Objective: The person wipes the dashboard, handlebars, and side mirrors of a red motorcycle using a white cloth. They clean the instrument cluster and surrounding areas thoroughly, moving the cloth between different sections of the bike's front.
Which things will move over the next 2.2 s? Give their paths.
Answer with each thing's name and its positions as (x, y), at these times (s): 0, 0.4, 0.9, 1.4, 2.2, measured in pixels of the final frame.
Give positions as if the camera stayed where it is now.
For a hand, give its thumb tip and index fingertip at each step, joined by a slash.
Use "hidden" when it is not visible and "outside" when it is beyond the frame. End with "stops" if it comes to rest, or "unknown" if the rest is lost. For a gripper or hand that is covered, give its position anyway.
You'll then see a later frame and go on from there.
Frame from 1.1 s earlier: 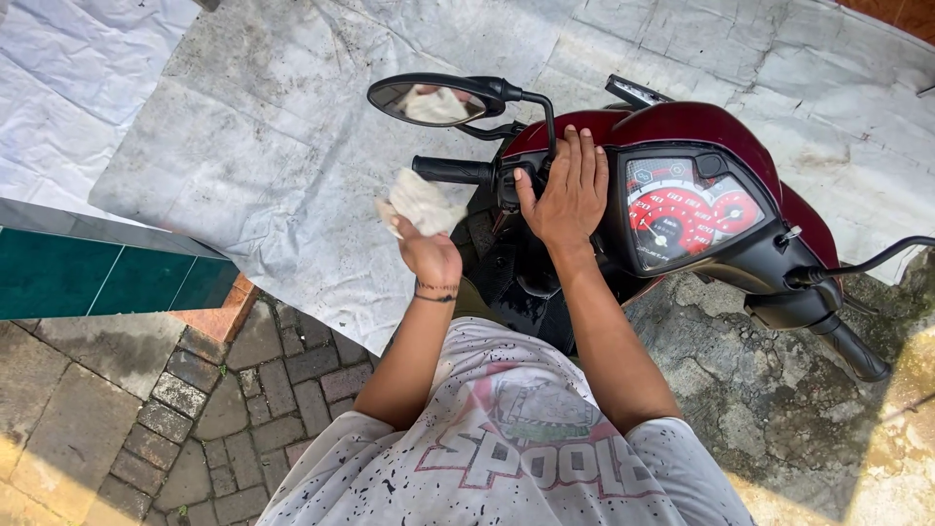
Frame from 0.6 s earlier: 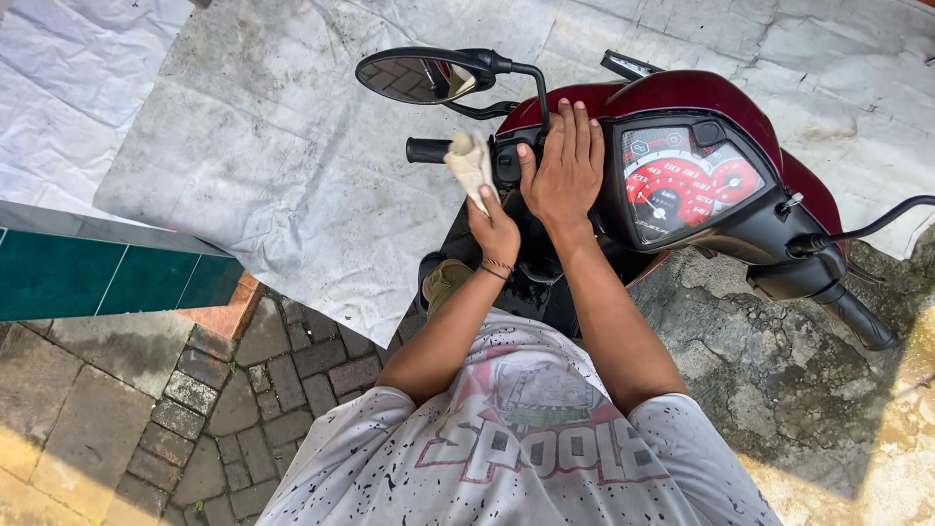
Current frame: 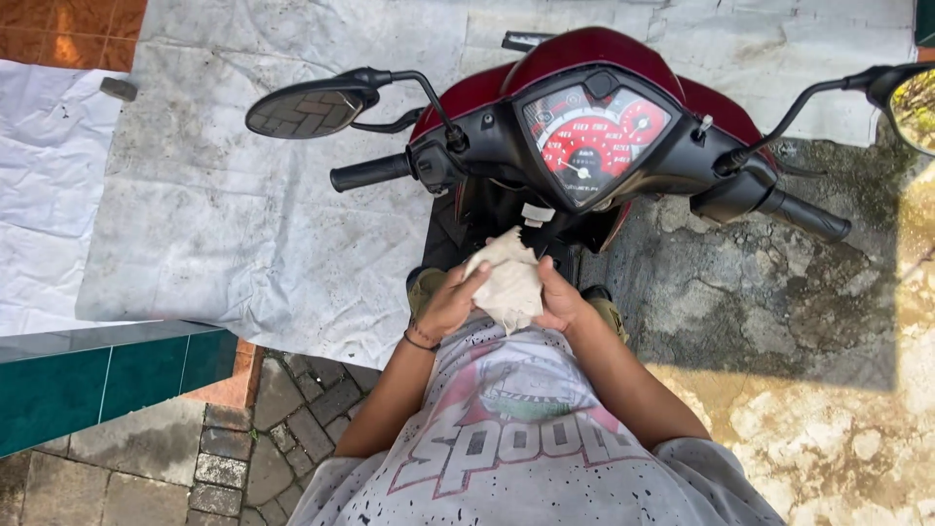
white cloth: (505, 282) (558, 211) (473, 110) (499, 175) (511, 167)
left hand: (485, 267)/(499, 263) (426, 176)/(419, 162) (405, 124)/(401, 126) (413, 129)/(407, 127) (411, 131)/(405, 134)
right hand: (552, 254)/(498, 251) (559, 218)/(556, 205) (454, 129)/(458, 124) (499, 195)/(484, 167) (511, 187)/(491, 154)

